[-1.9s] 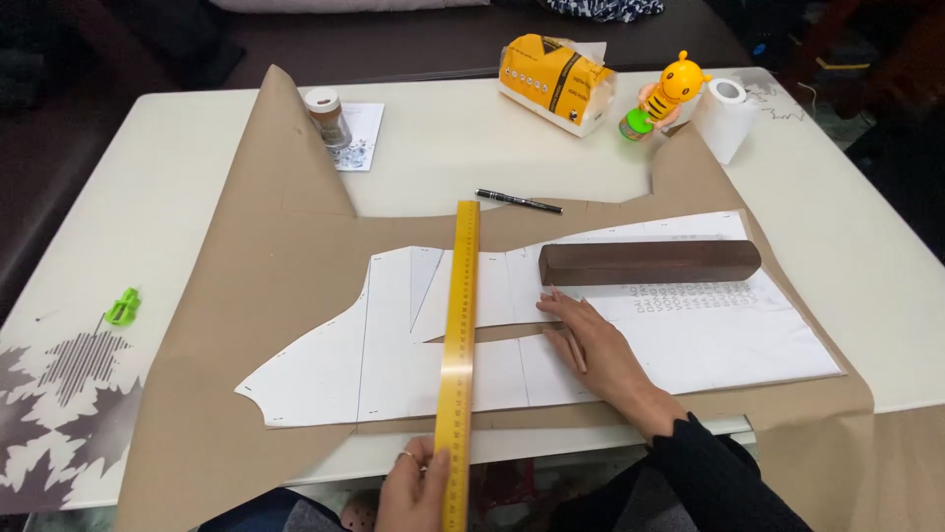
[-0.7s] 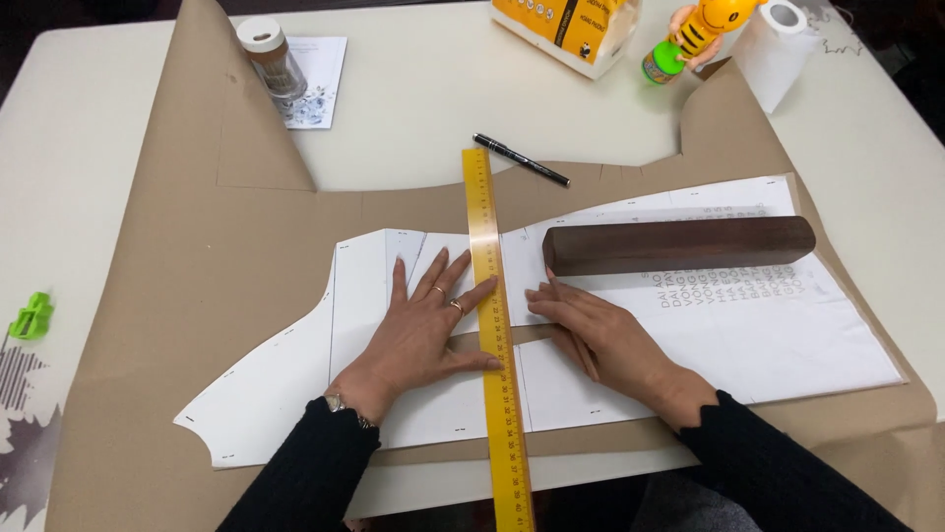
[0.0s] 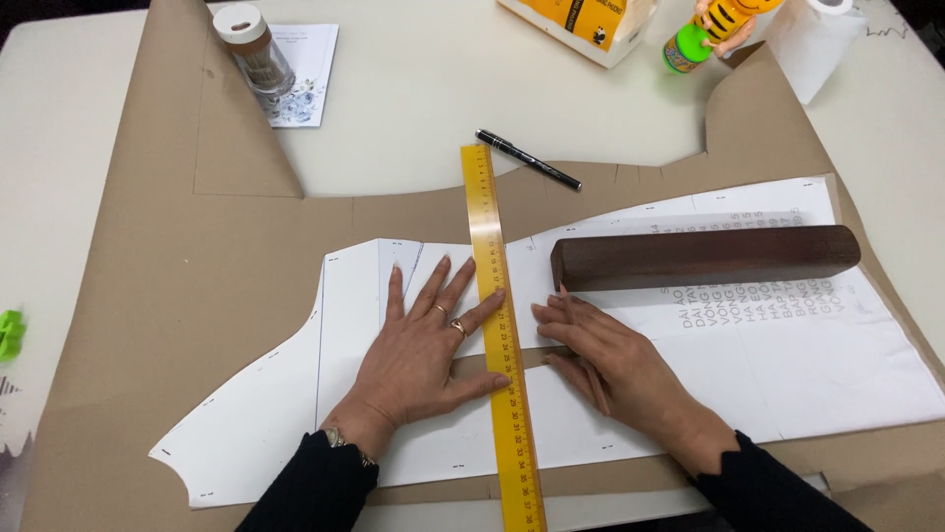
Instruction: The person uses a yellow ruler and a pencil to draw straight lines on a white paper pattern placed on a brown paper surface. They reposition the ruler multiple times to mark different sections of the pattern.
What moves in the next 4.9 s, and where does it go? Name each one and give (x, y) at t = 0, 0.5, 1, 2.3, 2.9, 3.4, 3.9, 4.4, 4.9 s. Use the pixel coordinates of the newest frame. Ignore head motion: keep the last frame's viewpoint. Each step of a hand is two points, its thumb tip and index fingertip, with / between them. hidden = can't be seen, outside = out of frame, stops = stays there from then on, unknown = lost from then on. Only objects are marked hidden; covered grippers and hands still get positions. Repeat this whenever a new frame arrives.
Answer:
right hand: (549, 363)/(533, 335) (544, 373)/(532, 353) (551, 383)/(533, 361) (548, 378)/(527, 361) (550, 376)/(526, 361) (551, 375)/(529, 360) (550, 381)/(528, 356) (552, 382)/(527, 355) (554, 372)/(525, 358)

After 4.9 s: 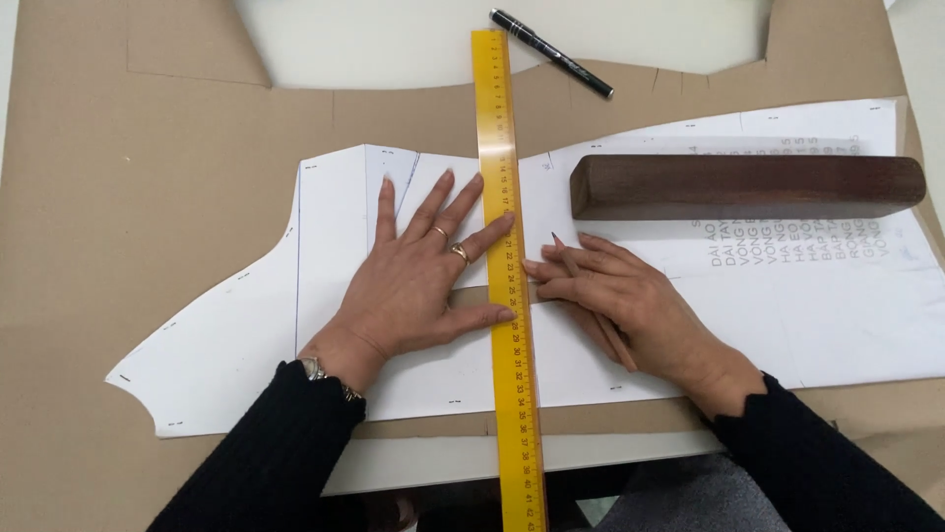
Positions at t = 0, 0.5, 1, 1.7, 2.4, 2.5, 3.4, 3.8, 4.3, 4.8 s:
left hand: (514, 315)/(513, 214) (515, 317)/(514, 213) (514, 316)/(514, 211) (516, 317)/(515, 213) (526, 322)/(517, 220) (522, 328)/(514, 213) stops

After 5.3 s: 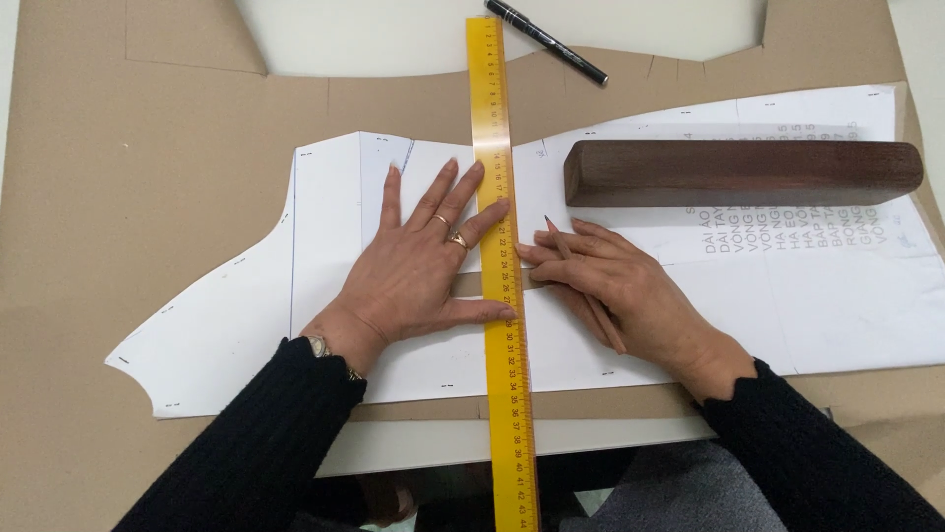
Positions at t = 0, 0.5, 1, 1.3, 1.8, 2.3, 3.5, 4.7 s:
brown wooden pencil: (585, 285) (584, 284) (586, 283) (587, 284) (587, 285) (585, 283) (562, 95) (556, 98)
left hand: (519, 319)/(507, 200) (519, 320)/(509, 201) (519, 317)/(507, 199) (522, 317)/(510, 194) (522, 319)/(509, 196) (527, 320)/(507, 204) (499, 304)/(507, 190) (503, 308)/(509, 185)
right hand: (556, 285)/(531, 275) (556, 285)/(530, 275) (554, 290)/(530, 272) (558, 290)/(529, 272) (554, 297)/(530, 276) (558, 285)/(530, 273) (523, 97)/(523, 115) (519, 93)/(517, 107)

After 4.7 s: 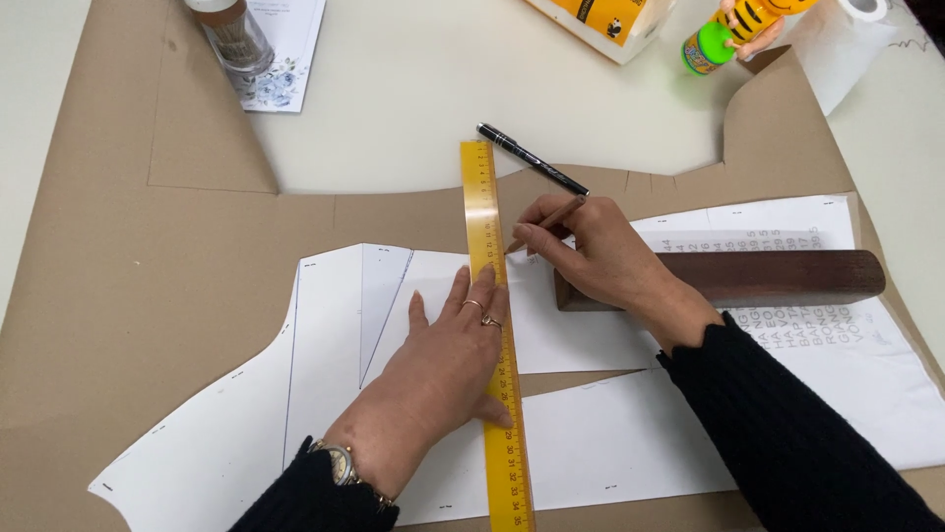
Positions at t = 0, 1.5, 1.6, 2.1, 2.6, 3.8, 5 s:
brown wooden pencil: (545, 225) (548, 224) (545, 224) (546, 224) (546, 222) (551, 364) (547, 361)
left hand: (502, 422)/(503, 297) (503, 421)/(505, 298) (502, 421)/(503, 297) (509, 431)/(501, 286) (505, 432)/(502, 286) (516, 430)/(520, 324) (511, 427)/(513, 320)
right hand: (511, 222)/(509, 230) (511, 221)/(514, 238) (508, 222)/(514, 240) (518, 228)/(516, 242) (517, 228)/(515, 237) (534, 416)/(517, 357) (529, 415)/(513, 368)

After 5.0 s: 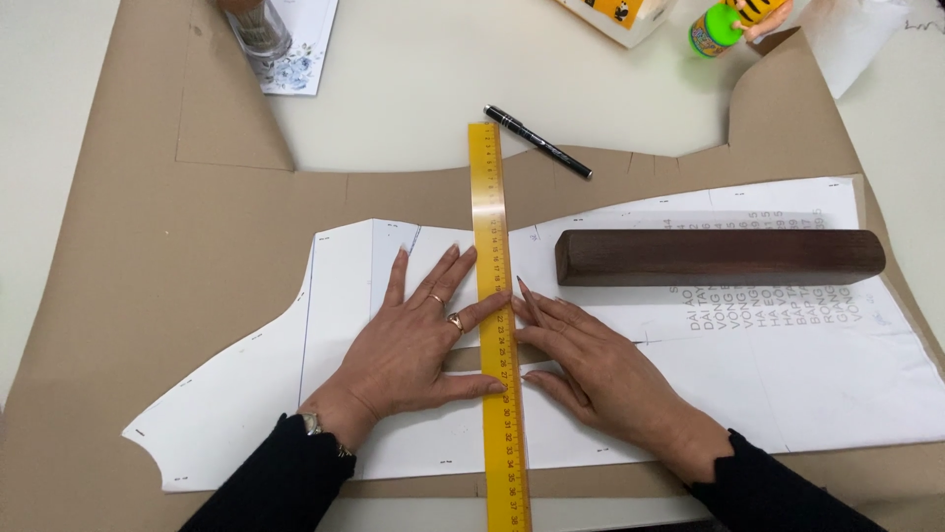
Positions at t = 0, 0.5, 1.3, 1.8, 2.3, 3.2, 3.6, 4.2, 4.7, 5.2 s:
brown wooden pencil: (542, 328) (541, 331) (545, 329) (544, 328) (545, 329) (557, 200) (550, 203) (545, 209) (582, 352) (573, 374)
left hand: (507, 388)/(511, 290) (505, 393)/(511, 295) (511, 389)/(512, 291) (509, 390)/(509, 292) (509, 401)/(512, 290) (507, 414)/(506, 314) (506, 411)/(508, 309) (509, 411)/(509, 306) (507, 412)/(508, 320) (508, 412)/(509, 322)
right hand: (524, 378)/(510, 334) (520, 392)/(512, 342) (520, 387)/(508, 333) (521, 388)/(511, 334) (522, 389)/(510, 340) (531, 193)/(529, 202) (520, 199)/(519, 206) (518, 209)/(516, 208) (563, 351)/(548, 339) (546, 375)/(532, 366)

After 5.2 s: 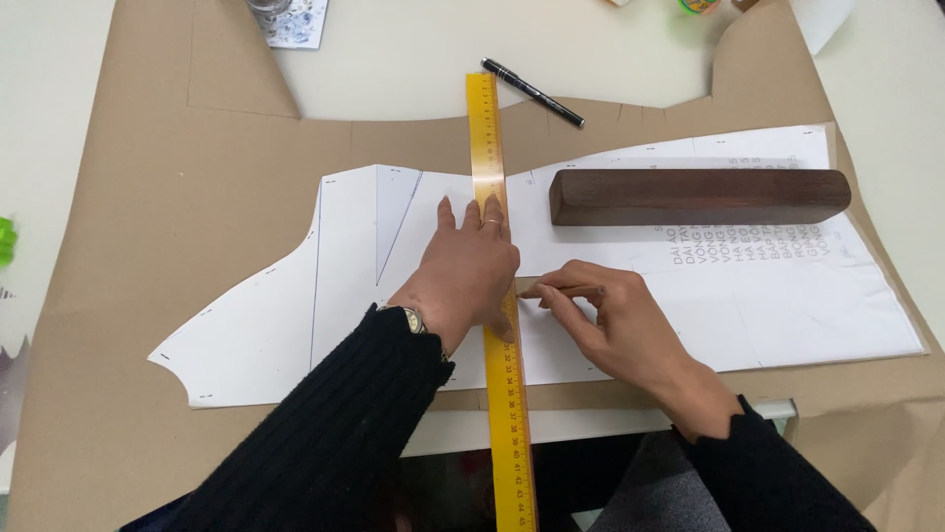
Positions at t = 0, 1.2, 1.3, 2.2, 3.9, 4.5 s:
brown wooden pencil: (563, 293) (583, 402) (583, 404) (609, 380) outside (565, 272)
left hand: (504, 338)/(505, 259) (512, 373)/(502, 234) (513, 372)/(503, 233) (511, 374)/(505, 234) (515, 374)/(514, 221) (533, 317)/(490, 224)
right hand: (539, 293)/(526, 289) (559, 398)/(547, 396) (560, 400)/(547, 398) (585, 373)/(556, 369) outside (550, 297)/(525, 262)

